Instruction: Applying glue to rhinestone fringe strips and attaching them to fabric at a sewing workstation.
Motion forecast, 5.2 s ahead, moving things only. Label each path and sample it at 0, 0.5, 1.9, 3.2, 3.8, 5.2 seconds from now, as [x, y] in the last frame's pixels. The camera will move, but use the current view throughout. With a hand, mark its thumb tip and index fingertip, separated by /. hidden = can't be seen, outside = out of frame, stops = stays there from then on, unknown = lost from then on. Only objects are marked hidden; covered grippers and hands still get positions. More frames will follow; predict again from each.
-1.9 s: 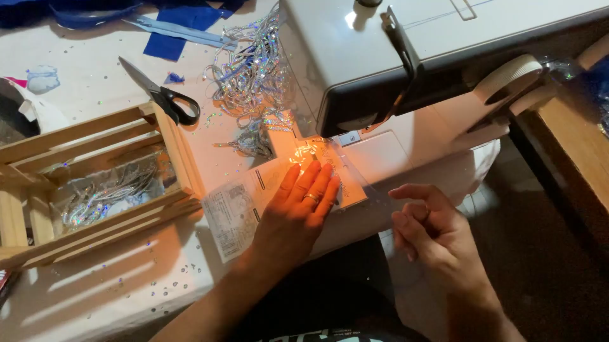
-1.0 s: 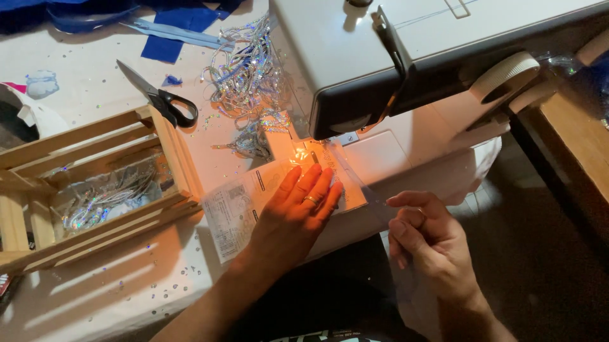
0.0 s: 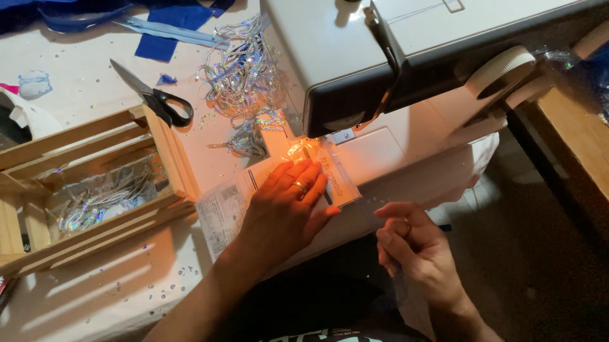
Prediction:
sheer translucent fabric strip: [367, 206] [368, 208] [367, 205] [359, 208] [356, 206] [355, 199]
left hand: [340, 209]/[325, 177] [318, 177]/[322, 150] [317, 170]/[324, 146] [351, 211]/[347, 210] [349, 203]/[351, 205] [355, 208]/[340, 218]
right hand: [382, 232]/[377, 217] [379, 236]/[375, 219] [376, 236]/[367, 213] [376, 234]/[361, 219] [376, 220]/[381, 199] [371, 206]/[356, 195]

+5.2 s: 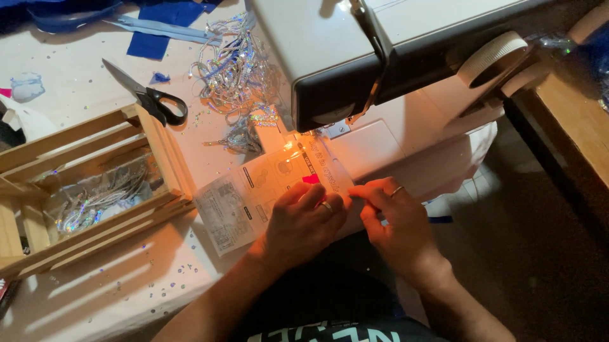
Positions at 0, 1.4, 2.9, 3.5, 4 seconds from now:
left hand: [348, 205]/[335, 216] [332, 170]/[314, 149] [330, 173]/[312, 147] [330, 179]/[316, 151] [331, 181]/[323, 163]
right hand: [366, 202]/[351, 191] [360, 203]/[354, 193] [335, 157]/[347, 143] [347, 208]/[359, 194] [352, 215]/[358, 196]

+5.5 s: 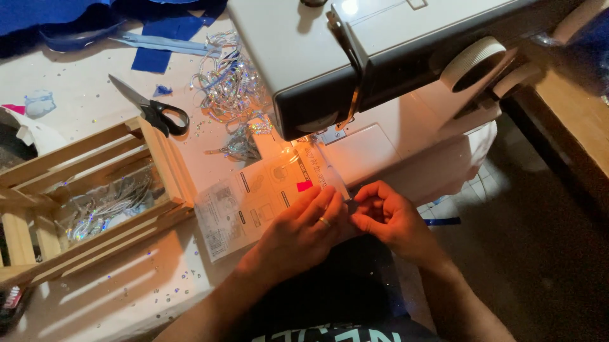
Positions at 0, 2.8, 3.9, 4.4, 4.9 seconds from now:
Unipox glue tube: [11, 298] outside [334, 286] [339, 274] [364, 212]
left hand: [337, 225]/[341, 211] outside [284, 282]/[275, 315] [281, 276]/[283, 306] [190, 267]/[198, 274]
right hand: [353, 221]/[356, 202] [466, 234]/[450, 223] [348, 287]/[325, 275] [351, 261]/[330, 253] [374, 197]/[352, 204]

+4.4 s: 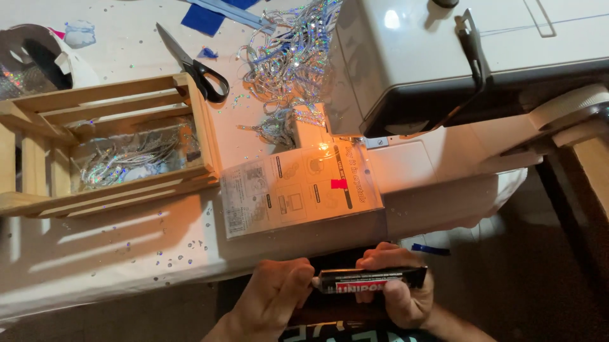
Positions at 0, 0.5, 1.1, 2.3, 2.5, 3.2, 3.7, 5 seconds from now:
Unipox glue tube: [369, 281] [392, 224] [477, 197] [449, 169] [437, 161] [401, 150] stops
left hand: [309, 269]/[300, 299] [213, 238]/[215, 246] [242, 217]/[234, 223] [375, 187]/[368, 178] [369, 188]/[367, 175] [372, 192]/[374, 167] [374, 194]/[376, 171] [381, 202]/[384, 184]
right hand: [388, 271]/[365, 258] [413, 213]/[388, 214] [508, 201]/[480, 188] [471, 179]/[456, 162] [452, 166]/[440, 154] [408, 151]/[416, 147] [401, 153]/[413, 147] [400, 152]/[406, 147]

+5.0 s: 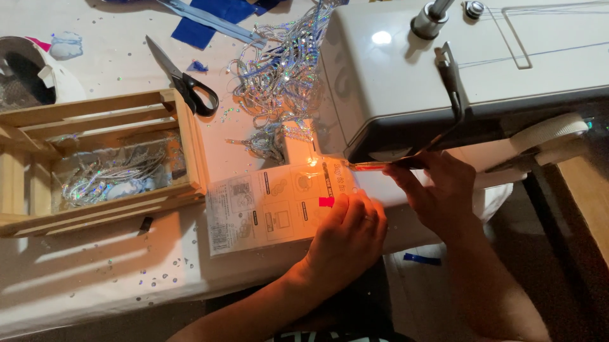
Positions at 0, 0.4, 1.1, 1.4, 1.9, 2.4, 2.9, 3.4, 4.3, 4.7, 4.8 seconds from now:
Unipox glue tube: [388, 165] [390, 170] [393, 185] [394, 188] [394, 195] [396, 203] [398, 214] [399, 214] [413, 222] [460, 242] [446, 272]
left hand: [371, 219]/[374, 201] [378, 234]/[378, 215] [372, 250]/[379, 235] [369, 251]/[378, 238] [370, 257]/[377, 244] [370, 260]/[380, 245] [370, 259]/[378, 249] [368, 258]/[382, 248] [363, 270]/[375, 260] [339, 300]/[327, 293] [292, 299]/[279, 299]
right hand: [389, 169]/[395, 164] [391, 177]/[399, 163] [392, 188]/[396, 173] [391, 190]/[395, 175] [395, 203]/[396, 186] [395, 212]/[396, 192] [396, 221]/[397, 201] [399, 223]/[400, 202] [420, 225]/[419, 210] [475, 232]/[457, 226] [459, 284]/[437, 249]

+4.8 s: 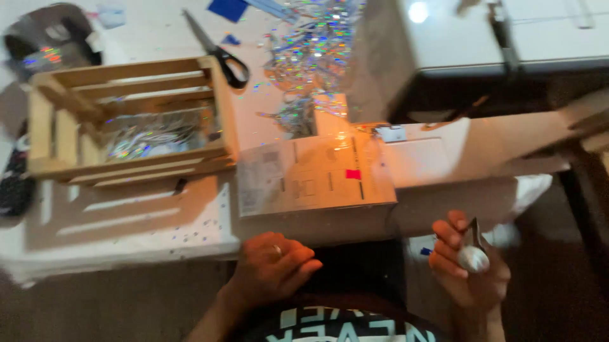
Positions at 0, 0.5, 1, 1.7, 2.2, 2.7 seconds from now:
Unipox glue tube: [473, 246] [331, 251] [294, 250] [279, 247] [277, 265] [286, 290]
small black glue cap: [180, 186] [181, 189] [212, 223] [230, 239] [228, 264] [224, 298]
left hand: [317, 260]/[305, 259] [191, 190]/[176, 188] [207, 224]/[212, 209] [224, 241]/[218, 233] [223, 259]/[247, 239] [221, 297]/[226, 298]
right hand: [487, 256]/[465, 224] [344, 263]/[337, 250] [279, 277]/[281, 256] [278, 257]/[288, 236] [294, 275]/[283, 294] [291, 306]/[279, 322]

